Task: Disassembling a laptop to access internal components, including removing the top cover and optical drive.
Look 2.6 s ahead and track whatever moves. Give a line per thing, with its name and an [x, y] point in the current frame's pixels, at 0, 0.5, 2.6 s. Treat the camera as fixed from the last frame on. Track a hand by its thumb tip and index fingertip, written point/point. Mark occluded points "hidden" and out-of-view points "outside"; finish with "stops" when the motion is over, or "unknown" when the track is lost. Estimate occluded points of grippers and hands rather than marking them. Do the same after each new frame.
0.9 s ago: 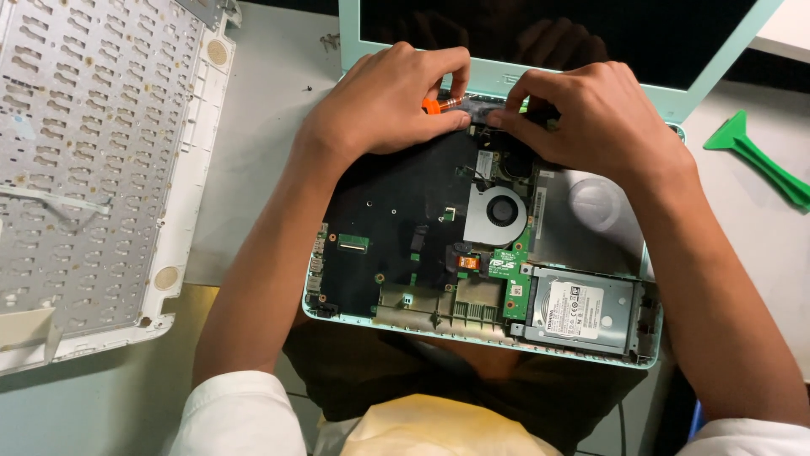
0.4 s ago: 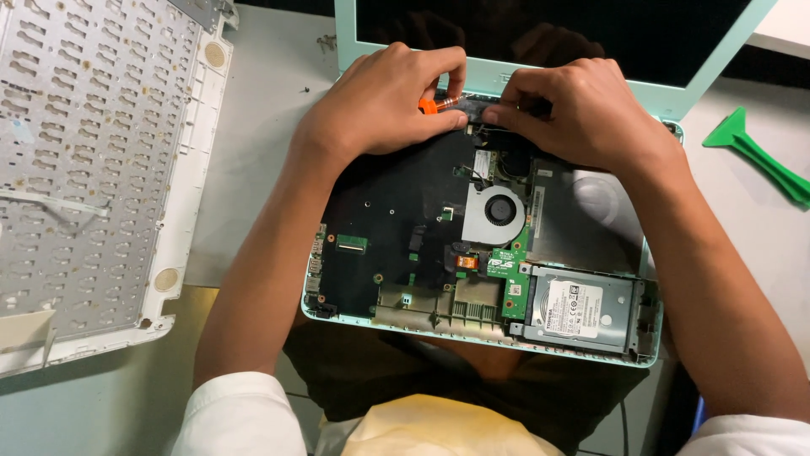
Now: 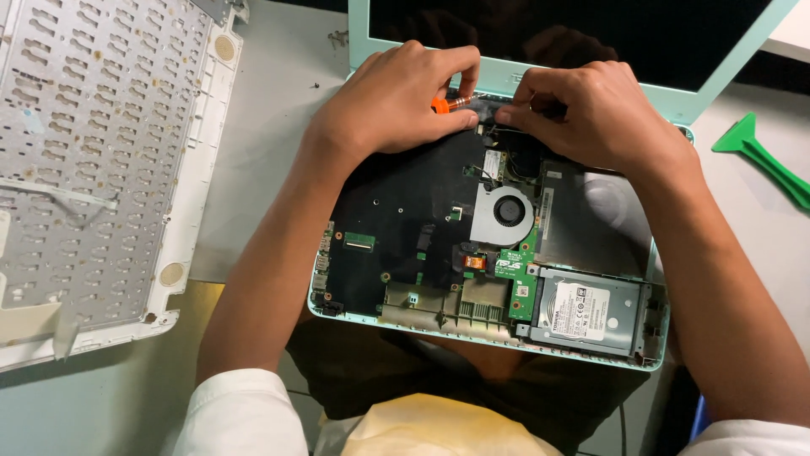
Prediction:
orange and black screwdriver: [439, 105] [439, 107] [364, 42]
left hand: [471, 120]/[456, 99] [472, 120]/[456, 100] outside
right hand: [502, 114]/[532, 114] [523, 116]/[546, 121] unknown

